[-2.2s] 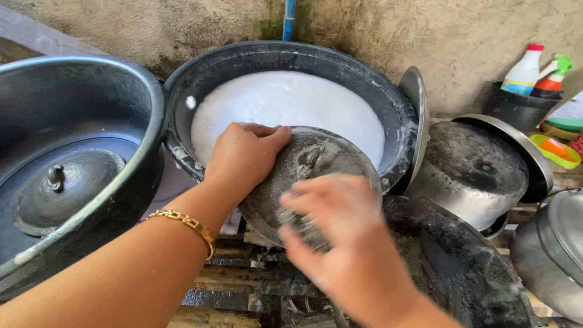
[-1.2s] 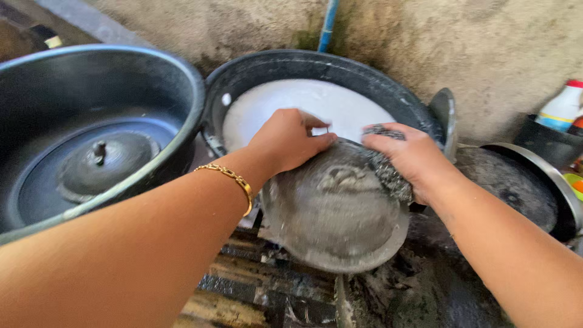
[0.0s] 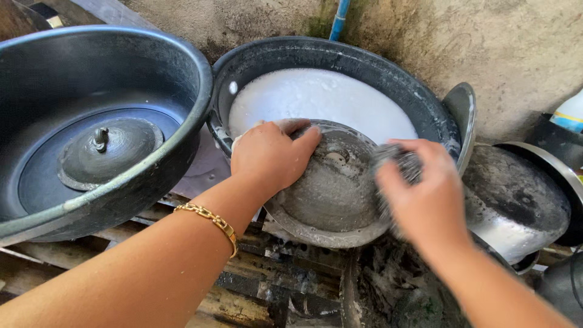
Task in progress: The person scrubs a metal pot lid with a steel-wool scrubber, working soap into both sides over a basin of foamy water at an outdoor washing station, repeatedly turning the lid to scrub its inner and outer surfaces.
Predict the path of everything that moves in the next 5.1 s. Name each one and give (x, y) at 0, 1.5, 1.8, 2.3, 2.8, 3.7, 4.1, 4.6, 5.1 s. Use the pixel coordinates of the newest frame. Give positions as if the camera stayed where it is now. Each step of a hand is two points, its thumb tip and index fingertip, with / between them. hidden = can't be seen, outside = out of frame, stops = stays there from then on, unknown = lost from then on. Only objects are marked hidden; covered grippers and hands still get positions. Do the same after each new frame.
soapy gray metal pot lid: (328, 183) (326, 188) (327, 187) (330, 186) (332, 192) (333, 196) (333, 198) (330, 198) (334, 177)
steel-wool scrubber: (397, 175) (396, 174) (396, 169) (381, 144) (352, 125) (332, 132) (359, 138) (393, 162) (393, 143)
left hand: (316, 131)/(307, 126) (322, 138)/(304, 130) (322, 139)/(304, 130) (319, 136)/(303, 130) (281, 128)/(281, 132) (283, 130)/(285, 134) (288, 130)/(286, 137) (288, 130)/(283, 135) (305, 104)/(300, 108)
right hand: (377, 162)/(393, 144) (378, 162)/(389, 147) (374, 151)/(390, 143) (370, 136)/(381, 129) (327, 127)/(341, 112) (332, 136)/(338, 119) (351, 141)/(356, 131) (373, 146)/(396, 135) (383, 124)/(378, 122)

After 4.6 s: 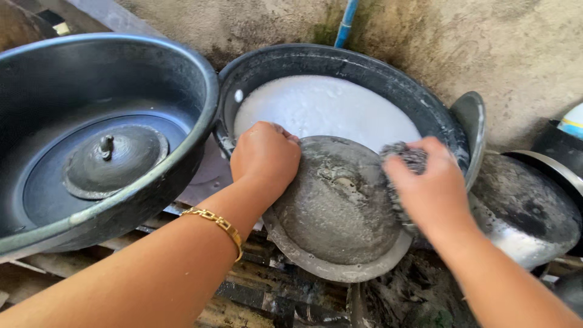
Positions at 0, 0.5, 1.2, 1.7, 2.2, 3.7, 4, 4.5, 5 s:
soapy gray metal pot lid: (337, 208) (341, 186) (338, 196) (342, 202) (334, 200) (345, 211) (343, 214) (346, 218) (345, 222)
steel-wool scrubber: (404, 173) (402, 151) (410, 213) (418, 191) (366, 208) (389, 161) (361, 143) (378, 148) (354, 159)
left hand: (295, 139)/(289, 143) (312, 112)/(307, 116) (304, 128)/(303, 129) (339, 143)/(318, 138) (338, 143)/(317, 139) (319, 138)/(318, 136) (312, 138)/(305, 140) (316, 144)/(304, 148) (315, 140)/(305, 146)
right hand: (383, 157)/(406, 145) (391, 131)/(386, 129) (389, 200)/(399, 169) (387, 182)/(401, 165) (363, 200)/(370, 183) (376, 151)/(393, 142) (351, 147)/(365, 133) (354, 153)/(362, 141) (335, 155)/(335, 141)

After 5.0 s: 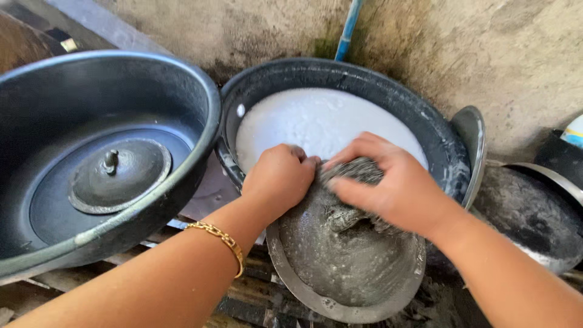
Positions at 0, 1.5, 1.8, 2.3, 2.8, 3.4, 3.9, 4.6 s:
soapy gray metal pot lid: (346, 239) (340, 233) (342, 232) (341, 227) (341, 219) (336, 211) (333, 209) (368, 145)
steel-wool scrubber: (353, 179) (346, 164) (372, 175) (412, 212) (414, 214) (333, 254) (354, 241) (440, 186)
left hand: (316, 157)/(306, 162) (313, 156)/(299, 164) (313, 157)/(299, 164) (313, 153)/(299, 158) (307, 153)/(290, 159) (302, 154)/(286, 161) (301, 151)/(288, 158) (324, 132)/(334, 125)
right hand: (335, 175)/(335, 160) (345, 175)/(351, 162) (367, 178)/(374, 169) (389, 199)/(408, 189) (387, 207)/(399, 194) (340, 268)/(336, 242) (352, 261)/(354, 241) (438, 152)/(429, 157)

